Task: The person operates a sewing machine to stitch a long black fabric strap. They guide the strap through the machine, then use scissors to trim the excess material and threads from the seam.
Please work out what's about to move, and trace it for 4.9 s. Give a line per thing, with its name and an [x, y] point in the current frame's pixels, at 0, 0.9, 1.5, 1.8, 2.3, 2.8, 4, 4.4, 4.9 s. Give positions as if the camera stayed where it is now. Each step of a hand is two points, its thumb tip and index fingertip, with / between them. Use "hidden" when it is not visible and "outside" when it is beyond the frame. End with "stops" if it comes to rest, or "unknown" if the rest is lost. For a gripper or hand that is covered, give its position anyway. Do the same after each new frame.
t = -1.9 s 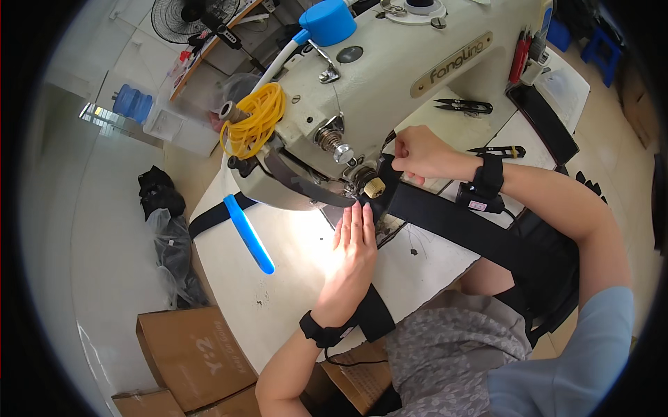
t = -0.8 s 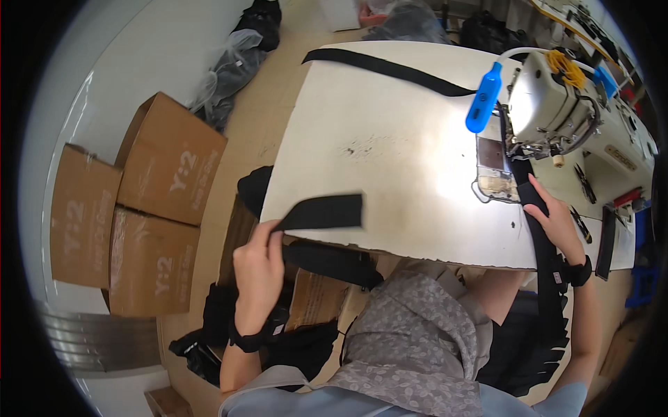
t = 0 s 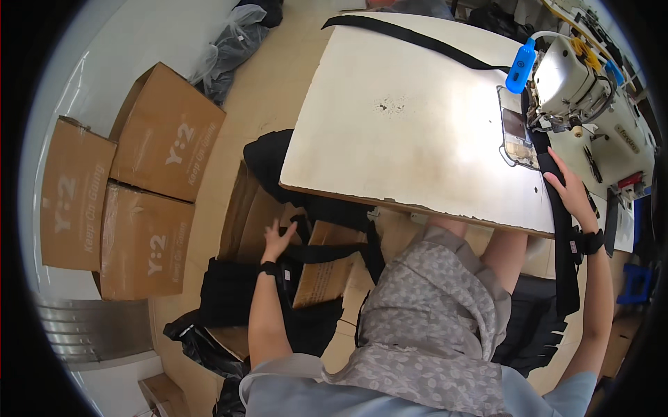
long black fabric strap: [549, 172] [546, 180] [540, 194] [560, 187] [568, 139] [498, 146] [521, 192] [520, 203] [520, 202]
black fabric strap: [311, 252] [348, 261] stops
left hand: [296, 225]/[273, 220] [310, 222]/[297, 197] [477, 112]/[499, 104] [484, 114]/[503, 108] [479, 135]/[493, 119] [480, 203]/[481, 169] [491, 238]/[524, 215] stops
right hand: [550, 177]/[551, 151] [547, 210]/[558, 174] [561, 264]/[555, 261] [596, 272]/[592, 252] [603, 186]/[615, 165] [571, 145]/[572, 129] [514, 278]/[520, 244] [499, 292]/[530, 256] [496, 291]/[522, 256]

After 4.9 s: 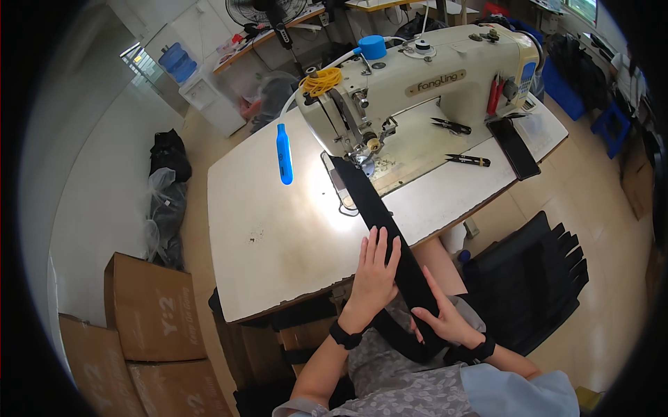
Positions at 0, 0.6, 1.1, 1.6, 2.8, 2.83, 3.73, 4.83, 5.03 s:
long black fabric strap: [388, 231] [387, 231] [383, 232] [379, 223] [368, 201] [368, 200] [370, 205] [363, 195] [361, 193]
left hand: [389, 276]/[398, 237] [393, 284]/[400, 246] [397, 280]/[399, 250] [388, 282]/[397, 243] [409, 268]/[385, 222] [408, 266]/[385, 222] [399, 251]/[390, 234] [401, 242]/[379, 212] [399, 238]/[377, 209]
right hand: [415, 312]/[424, 268] [418, 315]/[427, 271] [417, 316]/[427, 272] [415, 309]/[423, 267] [408, 293]/[416, 256] [408, 293]/[416, 256] [407, 287]/[412, 254] [407, 282]/[408, 250] [405, 281]/[407, 250]

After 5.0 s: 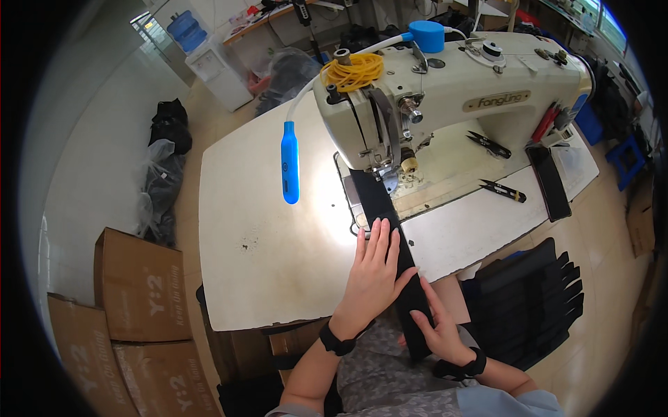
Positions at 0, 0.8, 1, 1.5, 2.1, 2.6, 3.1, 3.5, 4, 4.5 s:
long black fabric strap: [377, 208] [379, 211] [379, 211] [380, 214] [378, 222] [383, 215] [378, 204] [345, 210] [329, 230] [329, 232]
black thread snips with yellow label: [503, 191] [503, 191] [503, 191] [503, 191] [503, 191] [497, 189] [464, 236] [450, 244] [392, 242] [380, 242]
left hand: [413, 268]/[394, 232] [407, 269]/[394, 241] [405, 273]/[398, 249] [410, 274]/[401, 249] [375, 295]/[386, 255] [371, 232]/[370, 214] [365, 177]/[362, 185] [340, 206]/[341, 210] [342, 248]/[340, 262] [343, 246]/[345, 255]
right hand: [413, 315]/[420, 279] [412, 309]/[418, 274] [412, 305]/[416, 270] [411, 302]/[416, 266] [457, 277]/[459, 250] [510, 196]/[505, 186] [460, 241]/[460, 224] [441, 249]/[448, 236] [376, 245]/[389, 240] [367, 247]/[379, 241]

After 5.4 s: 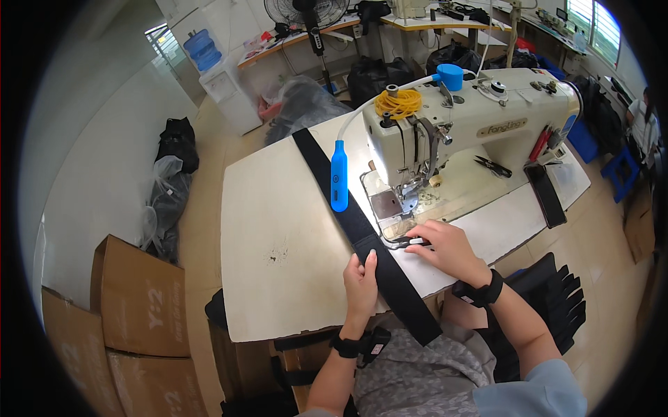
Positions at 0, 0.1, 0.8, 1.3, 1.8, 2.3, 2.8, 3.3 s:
long black fabric strap: [361, 236] [361, 235] [375, 236] [394, 254] [414, 273] [395, 279] [391, 281] [391, 285]
black thread snips with yellow label: [409, 242] [404, 248] [441, 291] [523, 347] [641, 290] [438, 281] [426, 277] [414, 290]
left hand: [370, 252]/[373, 260] [372, 250]/[375, 257] [390, 259]/[393, 264] [360, 215]/[370, 207] [379, 230]/[393, 226] [379, 303]/[418, 284] [397, 307]/[417, 290] [415, 308]/[421, 293]
right hand: [408, 250]/[414, 237] [402, 258]/[405, 243] [423, 300]/[440, 301] [511, 369]/[504, 351] unknown

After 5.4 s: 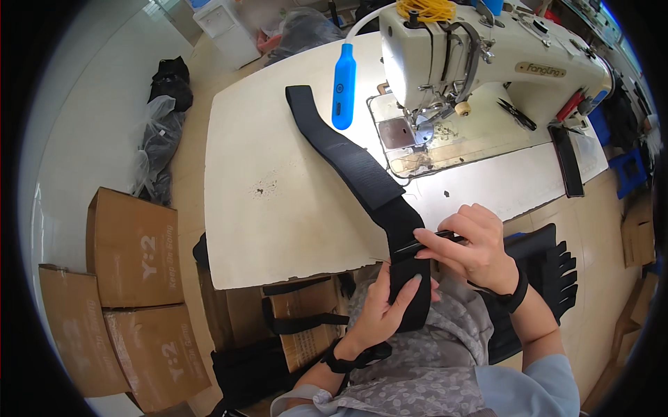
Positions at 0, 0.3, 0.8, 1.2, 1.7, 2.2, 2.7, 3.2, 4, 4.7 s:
long black fabric strap: [401, 229] [299, 251] [261, 284] [279, 283] [281, 282] [280, 286] [281, 286] [281, 285] [285, 287] [325, 253]
black thread snips with yellow label: [428, 241] [303, 261] [311, 245] [309, 249] [305, 246] [315, 260] [310, 264] [309, 270] [328, 245] [351, 241]
left hand: [414, 279]/[417, 256] [307, 288]/[312, 277] [269, 284]/[270, 293] [289, 290]/[299, 304] [288, 293]/[300, 309] [290, 303]/[301, 314] [308, 313]/[307, 315] [311, 317]/[308, 318] [302, 299]/[306, 309] [334, 271]/[328, 266]
right hand: [423, 256]/[421, 236] [312, 268]/[306, 253] [308, 260]/[310, 238] [305, 262]/[307, 245] [302, 263]/[303, 239] [315, 271]/[314, 253] [312, 276]/[310, 256] [313, 280]/[310, 261] [318, 259]/[320, 238] [331, 258]/[315, 243]

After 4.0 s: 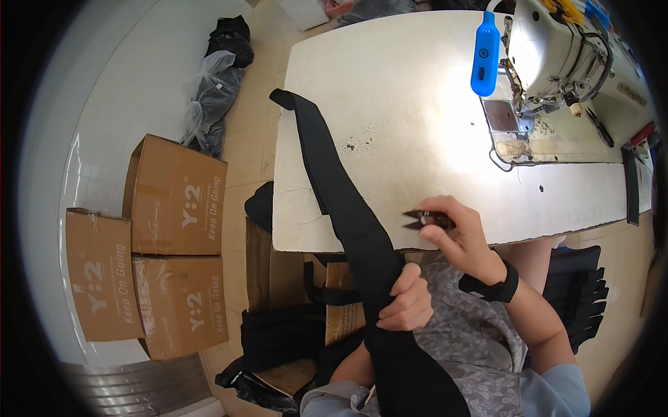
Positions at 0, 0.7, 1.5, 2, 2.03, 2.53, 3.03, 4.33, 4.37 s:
long black fabric strap: [372, 261] [420, 228] [421, 232] [415, 234] [411, 233] [391, 228] [365, 266] [373, 288] [373, 288]
black thread snips with yellow label: [429, 220] [456, 219] [457, 240] [496, 225] [509, 224] [446, 282] [430, 244] [431, 260] [431, 259]
left hand: [390, 276]/[390, 288] [422, 249]/[415, 243] [424, 257]/[417, 244] [418, 253]/[412, 242] [414, 253]/[407, 243] [375, 239]/[398, 242] [384, 272]/[381, 296] [390, 263]/[395, 305] [389, 263]/[396, 306]
right hand: [416, 234]/[420, 210] [430, 235]/[417, 216] [425, 248]/[421, 224] [451, 231]/[442, 235] [458, 229]/[449, 232] [417, 292]/[408, 260] [432, 257]/[429, 233] [435, 278]/[429, 247] [436, 277]/[429, 247]

